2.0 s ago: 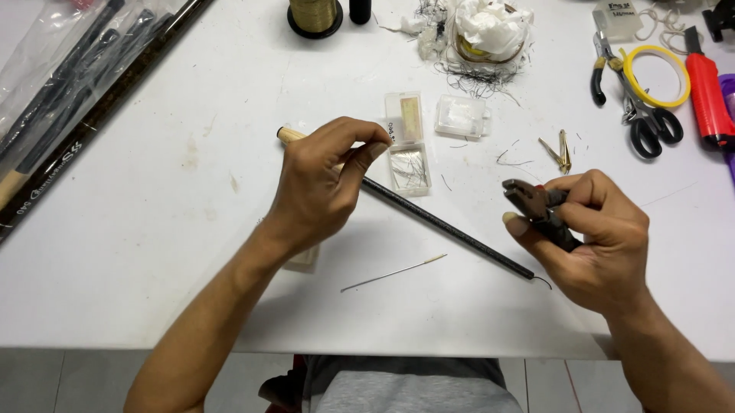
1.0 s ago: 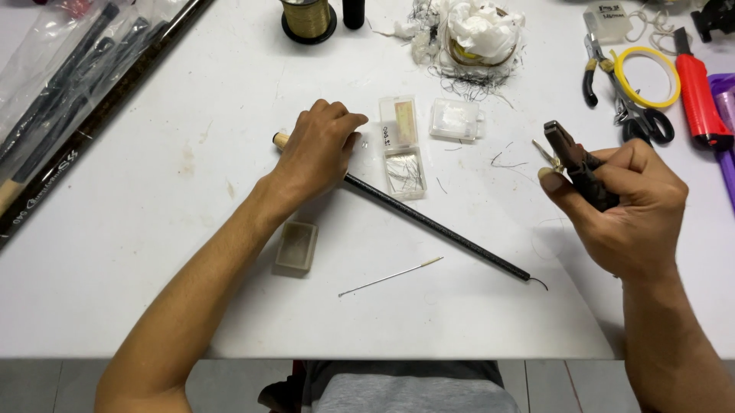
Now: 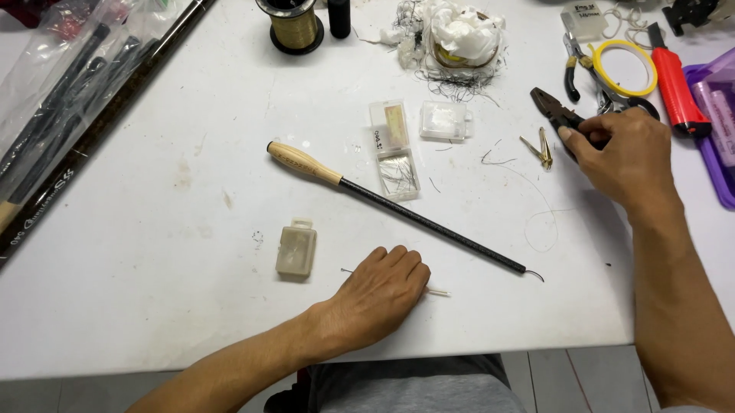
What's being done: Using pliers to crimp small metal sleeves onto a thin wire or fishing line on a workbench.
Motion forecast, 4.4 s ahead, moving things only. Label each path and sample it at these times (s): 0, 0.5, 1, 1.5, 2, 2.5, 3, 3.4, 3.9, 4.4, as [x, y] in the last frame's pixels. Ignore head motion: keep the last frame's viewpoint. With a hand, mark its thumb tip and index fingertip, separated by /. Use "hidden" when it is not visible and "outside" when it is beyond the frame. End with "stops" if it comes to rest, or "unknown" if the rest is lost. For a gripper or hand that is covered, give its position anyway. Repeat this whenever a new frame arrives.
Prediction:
thin needle tool with pale tip: [396, 282] [365, 200] [358, 187] [357, 185] [357, 186] [357, 185] [359, 186] [361, 187] [366, 194] [402, 213]
left hand: [398, 276]/[407, 290] [365, 199]/[372, 198] [357, 187]/[366, 189] [355, 186]/[364, 189] [355, 187]/[364, 190] [356, 186]/[365, 189] [357, 187]/[366, 190] [358, 187]/[367, 191] [364, 194]/[373, 190] [405, 213]/[417, 203]
right hand: [562, 131]/[578, 134] [414, 178]/[408, 173] [396, 178]/[397, 181] [398, 180]/[399, 177] [398, 169]/[400, 172] [402, 165]/[398, 160] [404, 162]/[396, 158] [404, 159]/[397, 153] [411, 168]/[403, 163] [450, 197]/[432, 186]

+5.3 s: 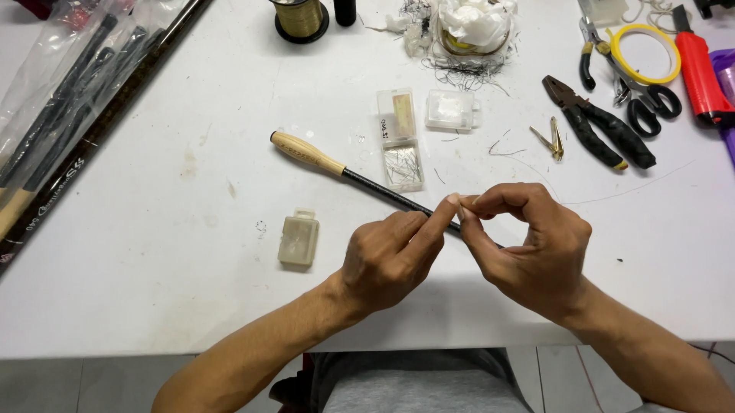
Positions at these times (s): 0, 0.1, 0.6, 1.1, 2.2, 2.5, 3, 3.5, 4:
thin needle tool with pale tip: [436, 218] [437, 219] [438, 215] [429, 207] [445, 234] [443, 232] stops
left hand: [433, 218]/[457, 201] [431, 218]/[457, 200] [433, 215]/[458, 200] [425, 216]/[439, 195] [441, 237]/[467, 224] [439, 233]/[466, 216] [442, 234]/[457, 218] [435, 232]/[451, 214] [441, 235]/[453, 215]
right hand: [469, 209]/[484, 207] [468, 209]/[482, 206] [466, 212]/[482, 210] [478, 212]/[487, 201] [461, 231]/[452, 206] [458, 227]/[449, 214] [457, 223]/[443, 228] [462, 220]/[451, 225] [469, 217]/[453, 217]

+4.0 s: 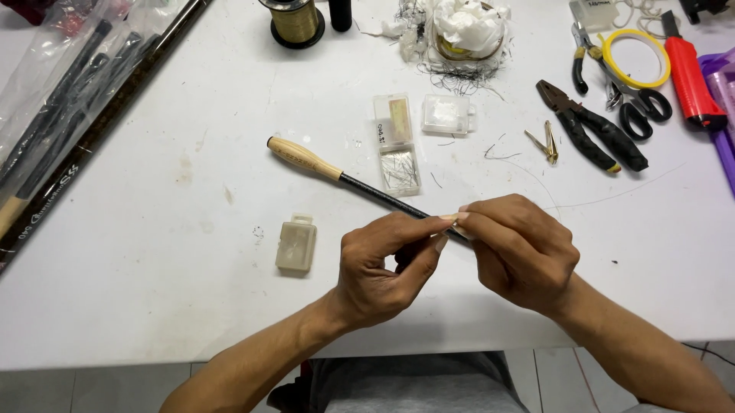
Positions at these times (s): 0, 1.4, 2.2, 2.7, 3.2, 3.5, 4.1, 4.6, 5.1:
black-handled combination pliers: [588, 124] [595, 110] [497, 250] [496, 250] [504, 243] [500, 260] [500, 248] [499, 249] [494, 259]
thin needle tool with pale tip: [443, 229] [415, 225] [419, 231] [418, 231] [417, 228] [402, 217] [407, 228] [406, 229] [401, 221]
left hand: [442, 237]/[454, 218] [410, 237]/[417, 220] [414, 241]/[425, 226] [413, 243]/[423, 223] [423, 231]/[425, 225] [417, 236]/[420, 235] stops
right hand: [470, 220]/[454, 220] [569, 116]/[608, 92] [475, 264]/[527, 272] [495, 245]/[534, 265] [514, 222]/[553, 267] [482, 281]/[513, 287] [482, 248]/[532, 271] [495, 233]/[533, 265] [474, 280]/[507, 286]

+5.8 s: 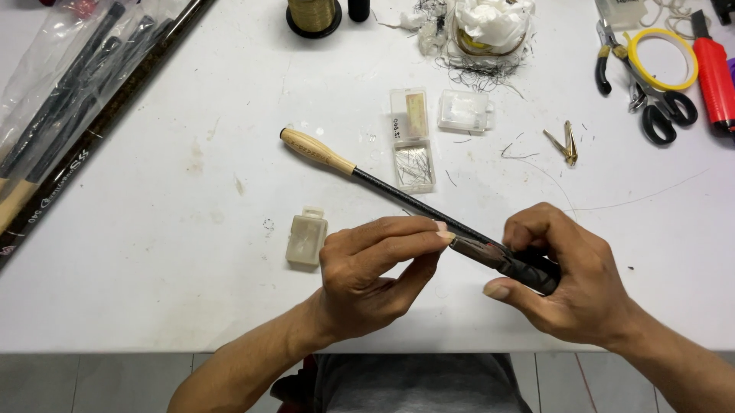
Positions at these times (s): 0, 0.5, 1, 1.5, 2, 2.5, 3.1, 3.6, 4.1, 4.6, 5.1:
black-handled combination pliers: [512, 264] [548, 215] [539, 206] [479, 265] [491, 281] [496, 252] [521, 200] [516, 221] [506, 233] stops
thin needle tool with pale tip: [439, 232] [444, 260] [406, 276] stops
small beige translucent lidded box: [305, 239] [305, 239] [305, 239] [355, 256] [414, 270] [456, 215] [328, 241] [319, 245] stops
left hand: [436, 241]/[444, 238] [437, 262]/[438, 260] [373, 226]/[325, 206] [371, 232]/[397, 218] [430, 243]/[449, 237] [457, 204]/[444, 198] [362, 225]/[329, 201] [465, 195]/[460, 170] [448, 213]/[452, 204] [443, 229]/[441, 214] [434, 217]/[442, 210]
right hand: [491, 288]/[517, 247] [562, 216]/[526, 227] [538, 208]/[521, 220] [466, 265]/[463, 265] [487, 286]/[479, 281] [466, 252]/[471, 261] [494, 211]/[533, 193] [485, 232]/[538, 251] [479, 245]/[517, 261] [487, 220]/[531, 255] [486, 227]/[532, 253]

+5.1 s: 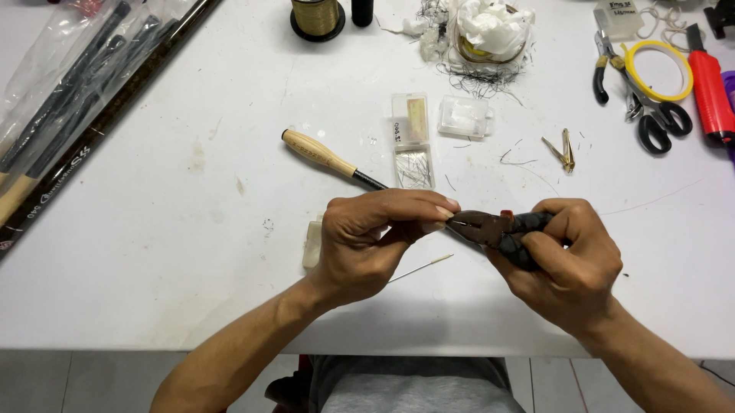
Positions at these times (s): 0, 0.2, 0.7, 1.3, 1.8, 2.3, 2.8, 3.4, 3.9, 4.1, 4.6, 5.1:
black-handled combination pliers: [509, 233] [508, 241] [509, 244] [618, 149] [637, 131] [604, 138] [593, 130] [601, 138] stops
thin needle tool with pale tip: [403, 275] [403, 275] [403, 275] [403, 275] [403, 275] [403, 275] [404, 273] [406, 265] [409, 258] [410, 249] [405, 234] [407, 215]
left hand: [436, 221]/[444, 214] [438, 231]/[448, 228] [443, 235]/[447, 227] [355, 134]/[363, 136] [360, 137]/[349, 158] [443, 279]/[423, 261] [400, 268]/[419, 277] [427, 259]/[426, 256] [427, 254]/[428, 255] [427, 247]/[428, 247] [419, 230]/[422, 230] [412, 208]/[418, 206]
right hand: [486, 232]/[531, 259] [478, 244]/[520, 260] [477, 251]/[519, 265] [579, 160]/[609, 165] [602, 142]/[641, 173] [592, 158]/[608, 153] [587, 128]/[600, 125] [424, 171]/[417, 166] [416, 171]/[408, 169] [418, 169]/[413, 169] [420, 163]/[418, 158] [442, 166]/[434, 156]

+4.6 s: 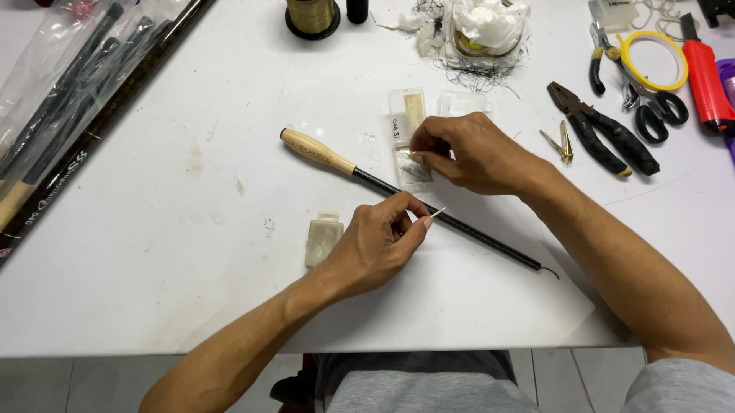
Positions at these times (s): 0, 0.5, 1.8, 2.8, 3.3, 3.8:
thin needle tool with pale tip: [416, 226] [414, 202] [453, 213] [449, 199] [471, 229] [471, 226]
left hand: [424, 224]/[426, 223] [416, 201]/[422, 199] [456, 209]/[481, 190] [447, 202]/[461, 183] [462, 228]/[493, 216] [462, 221]/[495, 206]
right hand: [422, 156]/[419, 151] [445, 159]/[437, 148] [482, 201]/[497, 192] [506, 196]/[503, 185] [482, 231]/[475, 206] [486, 220]/[474, 214]

